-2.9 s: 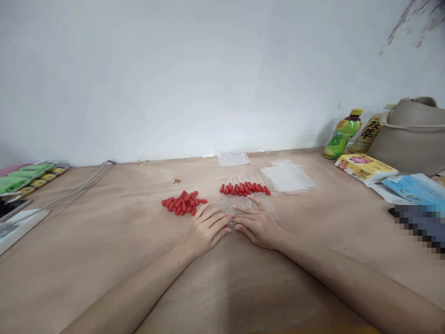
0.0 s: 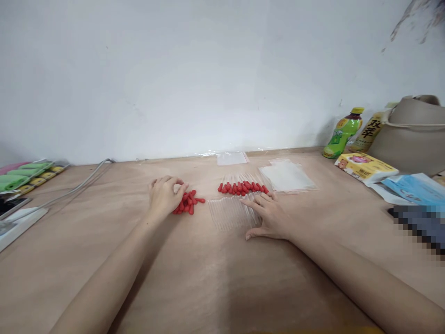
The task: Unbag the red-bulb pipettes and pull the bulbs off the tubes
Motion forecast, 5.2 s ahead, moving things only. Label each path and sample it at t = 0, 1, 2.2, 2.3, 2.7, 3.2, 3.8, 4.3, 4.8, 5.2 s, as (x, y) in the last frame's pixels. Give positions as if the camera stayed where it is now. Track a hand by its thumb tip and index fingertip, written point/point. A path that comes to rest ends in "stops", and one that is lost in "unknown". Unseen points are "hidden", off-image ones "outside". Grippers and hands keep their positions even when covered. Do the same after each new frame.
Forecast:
red pipette bulb: (220, 187) (220, 184) (224, 222) (226, 223) (227, 228) (227, 232) (204, 214) (167, 188) (172, 193) hidden
clear pipette tube: hidden hidden (234, 221) (234, 222) (234, 228) (235, 231) (250, 215) (264, 205) (260, 208) hidden
left hand: (188, 185)/(184, 187) (225, 183)/(222, 187) (228, 223)/(231, 218) (228, 224)/(232, 220) (229, 230)/(233, 225) (228, 234)/(231, 231) (205, 213)/(207, 208) (176, 190)/(171, 188) (185, 190)/(185, 189) (227, 231)/(232, 212)
right hand: (247, 239)/(242, 202) (239, 230)/(241, 197) (237, 223)/(234, 221) (236, 225)/(232, 220) (237, 229)/(232, 227) (242, 233)/(235, 229) (254, 217)/(247, 213) (265, 200)/(260, 197) (260, 203)/(255, 200) (255, 207)/(255, 203)

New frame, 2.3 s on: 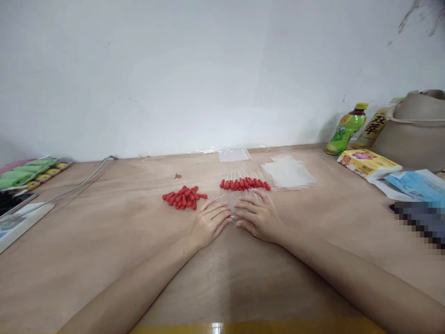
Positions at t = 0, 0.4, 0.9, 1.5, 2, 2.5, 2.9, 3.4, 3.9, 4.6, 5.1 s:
red pipette bulb: (228, 217) (229, 222) (229, 226) (206, 209) (170, 184) (175, 188) hidden hidden hidden hidden hidden
clear pipette tube: (236, 217) (235, 222) (237, 226) (252, 210) (266, 200) (261, 204) hidden hidden hidden hidden hidden
red pipette bulb: (222, 184) (222, 184) (222, 184) (222, 184) (222, 184) (222, 184) (222, 184) (222, 184) (225, 183) (227, 216) (230, 220)
left hand: (230, 219)/(234, 215) (231, 225)/(235, 220) (230, 228)/(233, 226) (207, 208)/(210, 203) (178, 185)/(173, 184) (187, 185)/(187, 185) (228, 226)/(234, 208) (223, 193)/(222, 191) (228, 183)/(222, 185) (221, 219)/(220, 217) (230, 221)/(233, 217)
right hand: (238, 220)/(234, 215) (239, 224)/(234, 221) (243, 228)/(236, 224) (256, 212)/(249, 208) (267, 195)/(262, 193) (261, 198)/(257, 196) (256, 202)/(257, 199) (249, 216)/(254, 206) (249, 225)/(258, 210) (246, 219)/(242, 208) (242, 223)/(238, 217)

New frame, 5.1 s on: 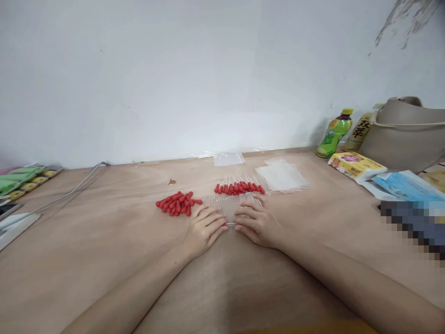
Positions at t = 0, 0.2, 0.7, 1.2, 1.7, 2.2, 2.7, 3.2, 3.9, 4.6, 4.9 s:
red pipette bulb: (225, 225) (225, 226) (224, 233) (223, 234) (214, 224) (165, 183) (173, 200) hidden hidden hidden hidden
clear pipette tube: (234, 225) (233, 225) (232, 233) (233, 234) (246, 214) (241, 210) hidden hidden hidden hidden hidden
red pipette bulb: (217, 188) (217, 188) (217, 188) (217, 188) (217, 188) (217, 188) (217, 188) (217, 188) (210, 182) (215, 224) (221, 225)
left hand: (225, 227)/(229, 223) (225, 229)/(228, 225) (223, 235)/(227, 232) (222, 237)/(226, 234) (213, 227)/(217, 223) (167, 187)/(161, 179) (187, 203)/(181, 202) (194, 193)/(191, 196) (213, 182)/(210, 186) (218, 226)/(220, 223) (222, 229)/(227, 221)
right hand: (237, 228)/(233, 222) (235, 228)/(231, 224) (236, 235)/(232, 231) (239, 236)/(234, 232) (248, 214)/(242, 209) (241, 203)/(238, 203) (229, 218)/(235, 207) (248, 205)/(248, 208) (250, 206)/(249, 207) (236, 226)/(232, 217) (234, 226)/(229, 222)

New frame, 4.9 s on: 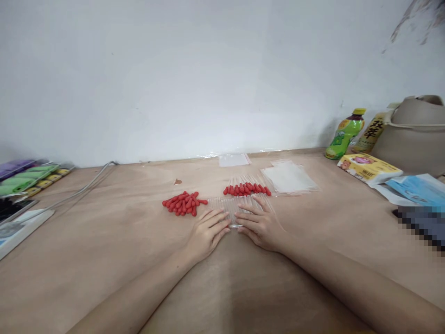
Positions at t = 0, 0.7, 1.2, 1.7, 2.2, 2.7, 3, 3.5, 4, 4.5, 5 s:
red pipette bulb: (227, 226) (226, 225) (228, 229) (226, 231) (217, 231) (162, 182) (166, 185) (167, 195) (166, 196) hidden hidden
clear pipette tube: (237, 226) (235, 225) (235, 229) (235, 231) (243, 223) (262, 206) (257, 210) hidden hidden hidden hidden
left hand: (228, 230)/(233, 222) (228, 228)/(231, 221) (227, 231)/(232, 227) (226, 233)/(231, 232) (219, 230)/(224, 229) (165, 186)/(168, 180) (169, 187)/(163, 185) (168, 186)/(171, 194) (163, 183)/(169, 191) (207, 194)/(205, 195) (226, 186)/(220, 189)
right hand: (240, 227)/(235, 223) (238, 226)/(230, 220) (238, 231)/(232, 229) (242, 233)/(234, 229) (252, 223)/(243, 221) (264, 203)/(259, 199) (258, 206)/(254, 203) (246, 217)/(251, 205) (249, 212)/(253, 203) (251, 212)/(249, 208) (254, 211)/(250, 207)

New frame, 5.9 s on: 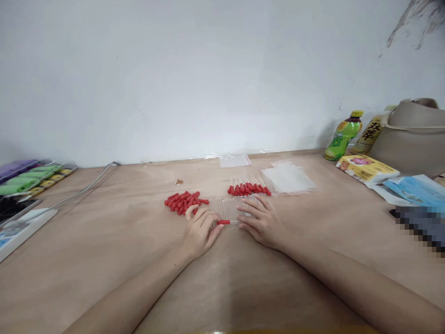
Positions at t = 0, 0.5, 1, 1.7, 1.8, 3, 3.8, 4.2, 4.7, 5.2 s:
red pipette bulb: (223, 222) (228, 226) (227, 230) (216, 223) (208, 210) (172, 196) hidden hidden hidden hidden
clear pipette tube: (238, 222) (236, 226) (235, 229) (248, 215) (250, 210) hidden hidden hidden hidden hidden
red pipette bulb: (231, 189) (231, 189) (231, 189) (231, 189) (231, 189) (231, 189) (231, 189) (229, 187) (220, 218) (223, 221)
left hand: (222, 225)/(222, 220) (229, 229)/(233, 225) (228, 231)/(233, 229) (216, 225)/(221, 221) (207, 211)/(212, 204) (184, 193)/(181, 192) (236, 192)/(227, 192) (231, 188)/(226, 192) (217, 222)/(218, 219) (228, 225)/(229, 217)
right hand: (242, 223)/(238, 220) (238, 231)/(232, 221) (240, 232)/(232, 227) (252, 215)/(245, 209) (252, 205)/(247, 200) (235, 222)/(238, 209) (228, 228)/(237, 195) (241, 212)/(246, 196) (244, 223)/(238, 207) (239, 223)/(235, 218)

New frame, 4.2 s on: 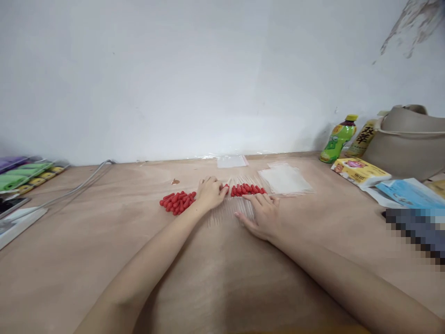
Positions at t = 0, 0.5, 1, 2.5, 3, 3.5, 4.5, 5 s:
red pipette bulb: (225, 187) (216, 219) (218, 222) (220, 228) (202, 206) (158, 187) (169, 196) hidden
clear pipette tube: hidden (232, 213) (229, 221) (230, 228) (243, 213) (238, 212) hidden hidden
left hand: (228, 188)/(222, 193) (213, 222)/(213, 220) (224, 225)/(225, 218) (223, 231)/(225, 229) (202, 208)/(204, 205) (167, 187)/(162, 183) (173, 184)/(177, 183) (229, 187)/(221, 190)
right hand: (237, 213)/(243, 197) (240, 224)/(235, 207) (235, 223)/(231, 219) (238, 230)/(231, 227) (245, 209)/(239, 205) (238, 208)/(234, 208) (237, 219)/(237, 212) (243, 217)/(242, 215)

